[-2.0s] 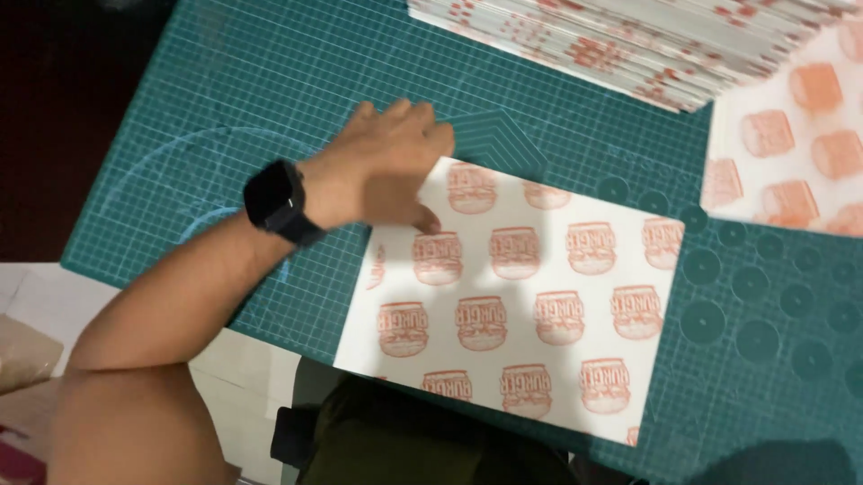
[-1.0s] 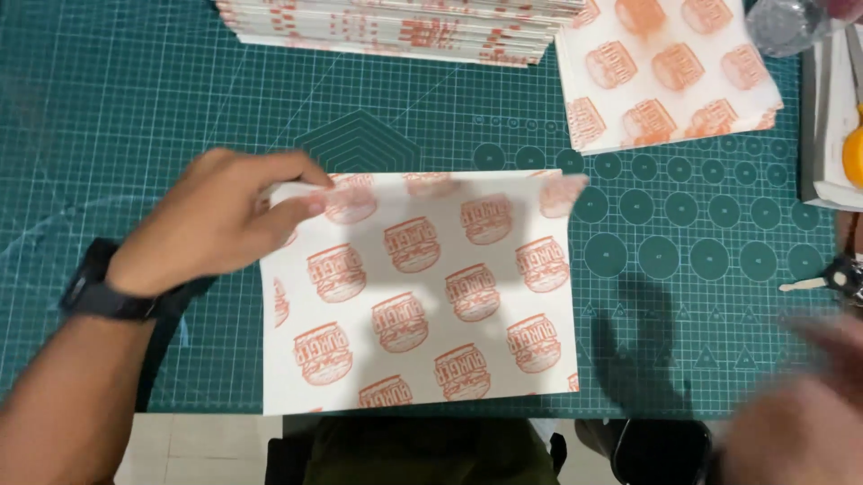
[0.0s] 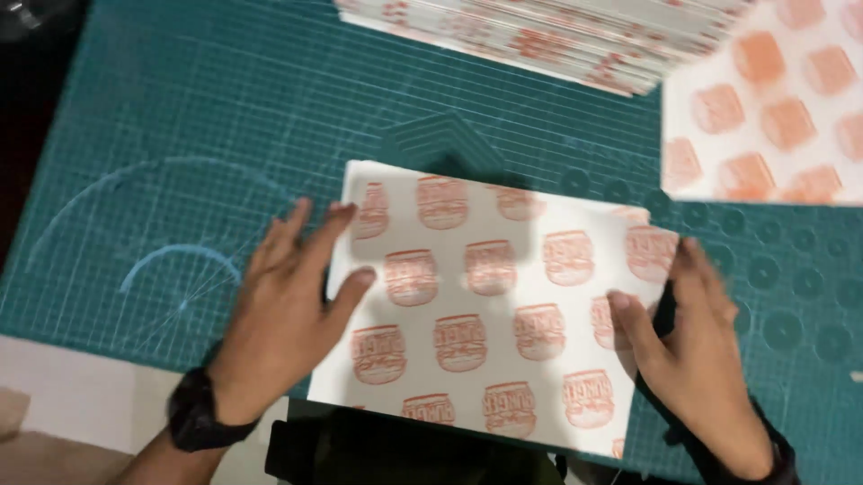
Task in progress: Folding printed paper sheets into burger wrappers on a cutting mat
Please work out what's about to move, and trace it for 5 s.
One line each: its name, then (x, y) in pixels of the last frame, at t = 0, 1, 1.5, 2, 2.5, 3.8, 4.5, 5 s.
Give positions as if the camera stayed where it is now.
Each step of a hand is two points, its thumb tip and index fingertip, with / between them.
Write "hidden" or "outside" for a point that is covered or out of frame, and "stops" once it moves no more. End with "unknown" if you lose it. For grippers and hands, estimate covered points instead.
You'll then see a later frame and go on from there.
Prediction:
thin stack of burger-print paper sheets: (485, 307) (500, 305) (523, 281) (601, 236) (592, 267) (478, 151) (471, 166) (476, 168)
left hand: (363, 273)/(346, 210) (361, 279)/(357, 226) (352, 249)/(330, 195) (367, 215)/(361, 151) (369, 203)/(375, 176) (352, 98)/(332, 40) (301, 64)/(282, 27) (317, 84)/(317, 53)
right hand: (619, 306)/(649, 255) (632, 293)/(659, 252) (745, 312)/(747, 296) (773, 294)/(815, 246) (732, 290)/(762, 273) (614, 186)/(605, 188) (631, 216)/(650, 171) (630, 216)/(652, 174)

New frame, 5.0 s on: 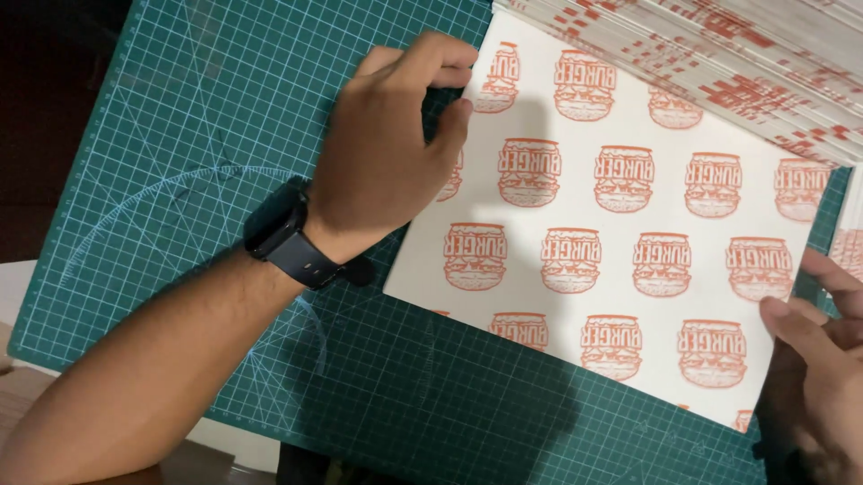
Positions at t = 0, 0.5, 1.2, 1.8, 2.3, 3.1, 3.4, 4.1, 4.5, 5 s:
thin stack of burger-print paper sheets: (614, 226) (609, 226) (628, 237) (626, 238) (702, 230) (849, 304) (857, 284) (657, 372) (616, 372) (634, 364)
left hand: (457, 105)/(471, 70) (463, 105)/(475, 76) (473, 108)/(479, 90) (475, 110)/(472, 63) (550, 146)/(541, 91) (625, 276)/(582, 176) (631, 251)/(576, 161) (503, 323)/(480, 245) (459, 291)/(431, 204) (732, 276)/(779, 229)
right hand: (768, 302)/(800, 255) (776, 304)/(798, 256) (778, 304)/(815, 257) (782, 324)/(856, 286) outside/(854, 375) outside outside (829, 374)/(834, 359) (746, 365)/(724, 332) (746, 364)/(731, 319)

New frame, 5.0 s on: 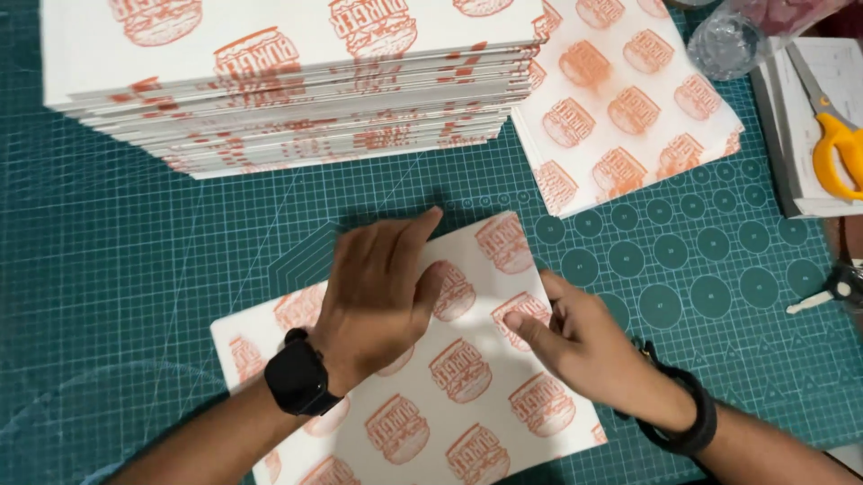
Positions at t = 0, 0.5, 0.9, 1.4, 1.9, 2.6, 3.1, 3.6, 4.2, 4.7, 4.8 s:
thin stack of burger-print paper sheets: (411, 370) (386, 352) (383, 326) (391, 329) (398, 331) (402, 332) (403, 331) (401, 337) (401, 339) (406, 334) (409, 338)
left hand: (438, 266)/(435, 220) (434, 256)/(432, 223) (431, 250)/(430, 254) (424, 259)/(435, 272) (425, 261)/(445, 269) (427, 269)/(440, 276) (424, 264)/(442, 279) (428, 266)/(443, 272) (432, 271)/(440, 279) stops
right hand: (508, 317)/(494, 285) (515, 262)/(532, 216) (527, 257)/(534, 216) (524, 250)/(533, 212) (518, 246)/(535, 212) (527, 255)/(536, 232) (522, 246)/(531, 226) (517, 247)/(529, 220) (521, 253)/(525, 238) (524, 249)/(526, 231) (517, 244)/(518, 223)

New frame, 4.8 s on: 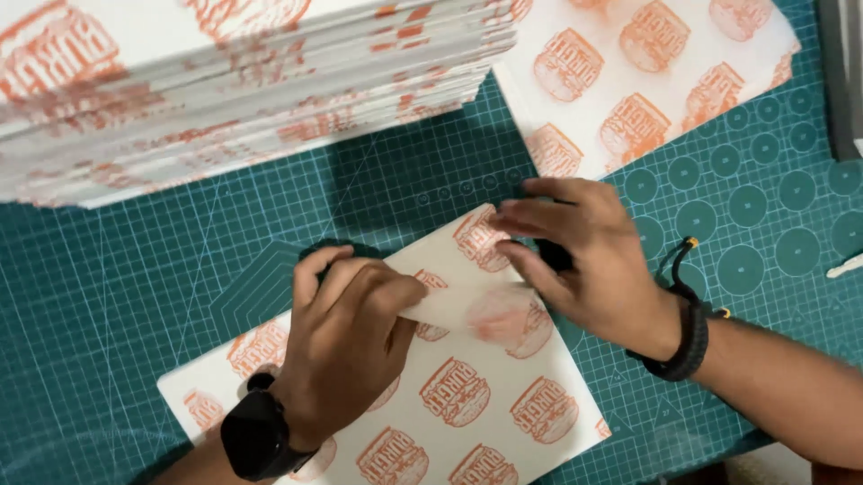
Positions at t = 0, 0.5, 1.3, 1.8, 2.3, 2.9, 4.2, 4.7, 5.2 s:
thin stack of burger-print paper sheets: (388, 387) (399, 391) (406, 397) (409, 394) (404, 395) (386, 395) (383, 396) stops
right hand: (510, 248)/(510, 222) (510, 248)/(510, 220) (526, 264)/(509, 236) (518, 247)/(510, 217) (509, 260)/(504, 230) (513, 266)/(519, 245) (514, 266)/(518, 231) stops

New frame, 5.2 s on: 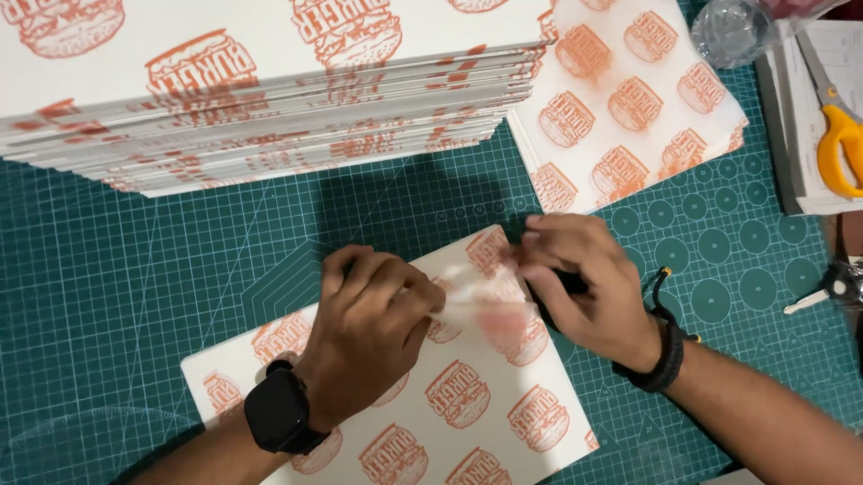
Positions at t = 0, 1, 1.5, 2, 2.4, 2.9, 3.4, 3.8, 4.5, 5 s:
thin stack of burger-print paper sheets: (391, 385) (392, 385) (391, 383) (390, 383) (394, 384) (430, 380) (429, 384) (419, 387) (376, 387) (372, 388)
right hand: (520, 274)/(528, 249) (511, 268)/(517, 234) (507, 270)/(515, 237) (508, 272)/(512, 245) (510, 270)/(515, 239) (523, 262)/(517, 236) (512, 268)/(506, 247) (511, 269)/(508, 243) (516, 275)/(519, 251) (517, 273)/(522, 241)

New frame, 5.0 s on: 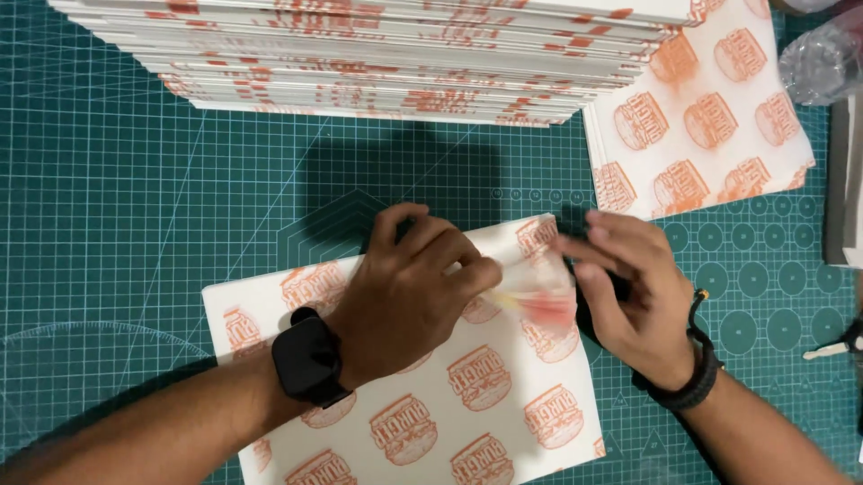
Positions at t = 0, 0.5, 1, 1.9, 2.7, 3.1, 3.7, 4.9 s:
thin stack of burger-print paper sheets: (405, 357) (406, 356) (410, 354) (442, 356) (428, 359) (424, 362) (421, 356) (416, 356)
right hand: (571, 269)/(587, 237) (566, 262)/(581, 233) (566, 261)/(584, 230) (572, 275)/(579, 245) (554, 269)/(556, 242) (564, 265)/(567, 238) (557, 264)/(567, 224) (574, 269)/(581, 250)

